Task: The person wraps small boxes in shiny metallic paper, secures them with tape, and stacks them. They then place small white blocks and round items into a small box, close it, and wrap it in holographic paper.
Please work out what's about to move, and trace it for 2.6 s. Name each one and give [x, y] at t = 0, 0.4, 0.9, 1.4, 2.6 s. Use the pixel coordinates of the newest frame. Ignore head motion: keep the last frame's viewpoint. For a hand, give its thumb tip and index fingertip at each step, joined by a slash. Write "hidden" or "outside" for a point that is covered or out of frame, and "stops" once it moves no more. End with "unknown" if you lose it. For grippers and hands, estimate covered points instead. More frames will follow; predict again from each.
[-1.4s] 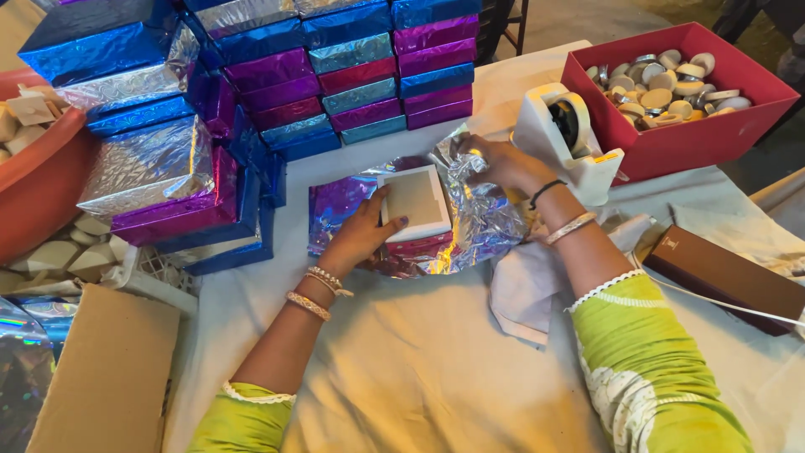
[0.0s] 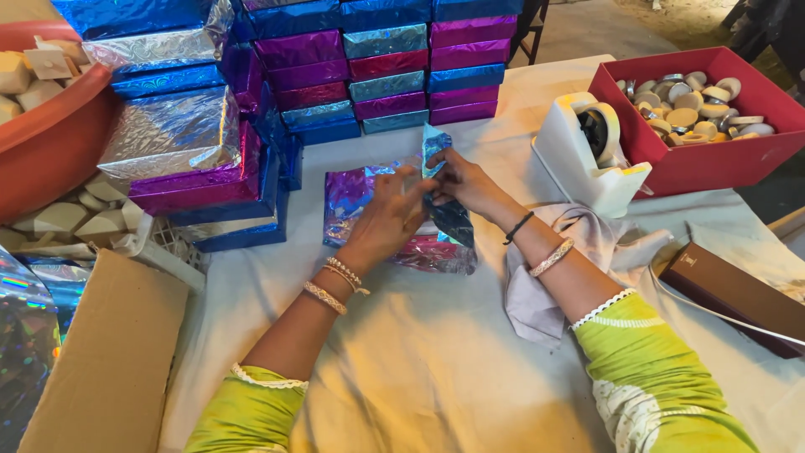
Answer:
small white box: hidden [416, 195] [421, 195] [422, 196] [440, 186]
holographic wrapping sheet: [409, 220] [407, 215] [409, 214] [406, 214] [434, 230]
left hand: [422, 218]/[430, 184] [424, 226]/[433, 215] [416, 239]/[436, 214] [416, 238]/[434, 216] [414, 210]/[436, 159]
right hand: [437, 186]/[429, 167] [450, 173]/[441, 158] [434, 187]/[425, 160] [451, 239]/[436, 187] [464, 222]/[452, 187]

